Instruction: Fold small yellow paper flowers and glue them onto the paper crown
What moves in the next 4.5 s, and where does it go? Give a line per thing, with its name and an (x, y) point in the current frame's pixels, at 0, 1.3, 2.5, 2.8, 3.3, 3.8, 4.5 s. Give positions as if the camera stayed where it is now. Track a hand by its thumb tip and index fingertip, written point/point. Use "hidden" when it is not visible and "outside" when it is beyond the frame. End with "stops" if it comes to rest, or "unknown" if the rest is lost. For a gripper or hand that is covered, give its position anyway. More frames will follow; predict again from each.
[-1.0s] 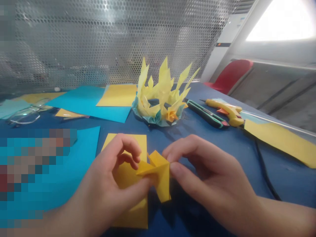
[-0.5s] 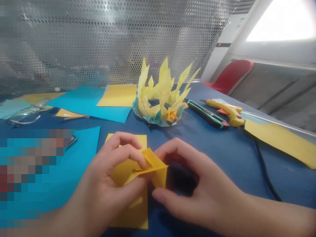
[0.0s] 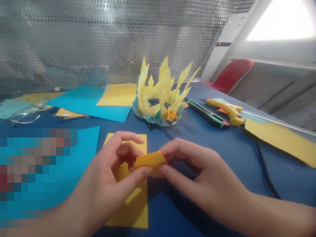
small folded yellow paper flower: (152, 163) (146, 172) (153, 164) (152, 166) (150, 167) (151, 168) (151, 171)
left hand: (148, 164)/(141, 147) (160, 177)/(156, 186) (155, 166)/(166, 148) (157, 172)/(171, 156) (156, 174)/(171, 159) (158, 175)/(172, 159) (153, 170)/(164, 158)
right hand: (161, 165)/(157, 166) (161, 167)/(154, 159) (163, 158)/(159, 158) (164, 161)/(162, 165) (162, 163)/(154, 163) (150, 169)/(152, 163) (152, 168)/(152, 156)

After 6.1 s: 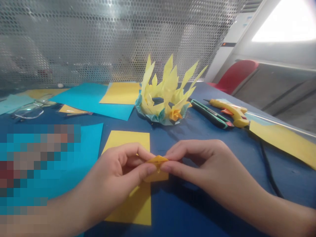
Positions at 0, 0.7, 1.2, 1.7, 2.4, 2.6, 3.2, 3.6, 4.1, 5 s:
small folded yellow paper flower: (158, 167) (154, 178) (149, 160) (149, 161) (152, 158) (152, 156) (156, 162) (155, 166) (152, 165) (147, 169)
left hand: (159, 166)/(155, 171) (166, 192)/(156, 186) (153, 158)/(148, 159) (149, 154)/(143, 150) (151, 153)/(146, 155) (152, 152)/(149, 155) (155, 167)/(156, 164) (158, 175)/(156, 172) (157, 171)/(149, 174) (151, 168)/(140, 160)
right hand: (158, 164)/(163, 167) (159, 175)/(164, 180) (160, 167)/(159, 153) (165, 171)/(150, 162) (154, 181)/(154, 161) (155, 176)/(158, 167) (156, 164)/(165, 173) (154, 169)/(167, 170) (150, 170)/(162, 167) (152, 183)/(150, 185)

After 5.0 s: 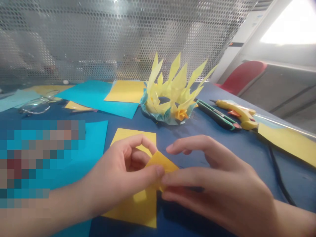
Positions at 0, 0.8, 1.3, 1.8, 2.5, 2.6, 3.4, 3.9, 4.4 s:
small folded yellow paper flower: (162, 167) (160, 167) (158, 162) (160, 162) (166, 162) (163, 164) (162, 171) (162, 177) (162, 173)
left hand: (167, 166)/(153, 158) (168, 162)/(162, 155) (176, 174)/(166, 155) (157, 153)/(155, 154) (171, 163)/(166, 166) (172, 169)/(167, 170) (161, 152)/(160, 173) (170, 166)/(160, 177) (162, 157)/(159, 174)
right hand: (168, 182)/(166, 184) (166, 173)/(167, 178) (168, 164)/(170, 171) (180, 160)/(158, 161) (181, 163)/(177, 170) (179, 164)/(175, 169) (180, 163)/(164, 167) (172, 169)/(163, 170) (160, 173)/(168, 175)

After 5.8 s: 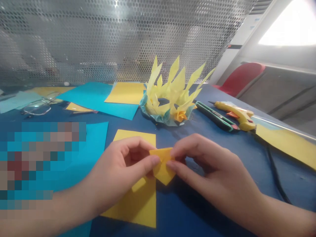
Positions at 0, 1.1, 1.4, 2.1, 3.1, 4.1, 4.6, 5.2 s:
small folded yellow paper flower: (163, 165) (162, 155) (164, 150) (160, 160) (165, 166) (160, 161) (163, 168) (167, 161)
left hand: (162, 157)/(156, 157) (161, 158)/(163, 150) (163, 154)/(163, 153) (170, 164)/(157, 161) (169, 175)/(147, 168) (170, 165)/(160, 160) (173, 168)/(165, 165) (171, 161)/(163, 163)
right hand: (169, 162)/(173, 161) (170, 165)/(163, 166) (166, 158)/(169, 162) (166, 165)/(169, 168) (170, 163)/(170, 156) (163, 172)/(176, 196) (165, 177)/(181, 190) (176, 164)/(178, 169)

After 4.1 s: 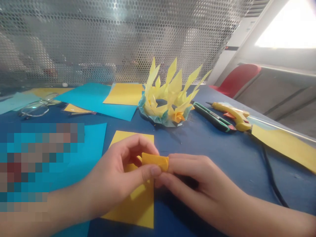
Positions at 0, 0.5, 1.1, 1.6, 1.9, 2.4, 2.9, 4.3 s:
small folded yellow paper flower: (156, 162) (158, 169) (162, 162) (159, 163) (160, 165) (163, 168) (160, 168) (159, 169)
left hand: (164, 166)/(156, 160) (168, 168)/(160, 166) (166, 162)/(159, 164) (163, 160)/(154, 163) (165, 165)/(153, 167) (163, 166)/(156, 171) (168, 177)/(167, 166) (166, 171)/(161, 175)
right hand: (158, 172)/(171, 196) (160, 177)/(175, 190) (171, 165)/(172, 169) (165, 162)/(167, 164) (164, 161)/(165, 167) (166, 160)/(165, 167) (164, 169)/(164, 170) (165, 167)/(170, 176)

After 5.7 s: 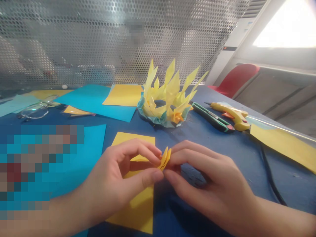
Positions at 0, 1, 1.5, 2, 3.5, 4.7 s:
small folded yellow paper flower: (164, 160) (164, 164) (162, 165) (162, 167) (164, 171) (157, 158)
left hand: (167, 173)/(161, 167) (160, 167)/(161, 175) (155, 160)/(156, 164) (152, 168)/(165, 176) (158, 171)/(156, 173) (155, 152)/(148, 140)
right hand: (168, 169)/(166, 175) (164, 168)/(165, 180) (165, 168)/(168, 180) (162, 173)/(171, 182) (167, 175)/(169, 178) (162, 164)/(157, 157)

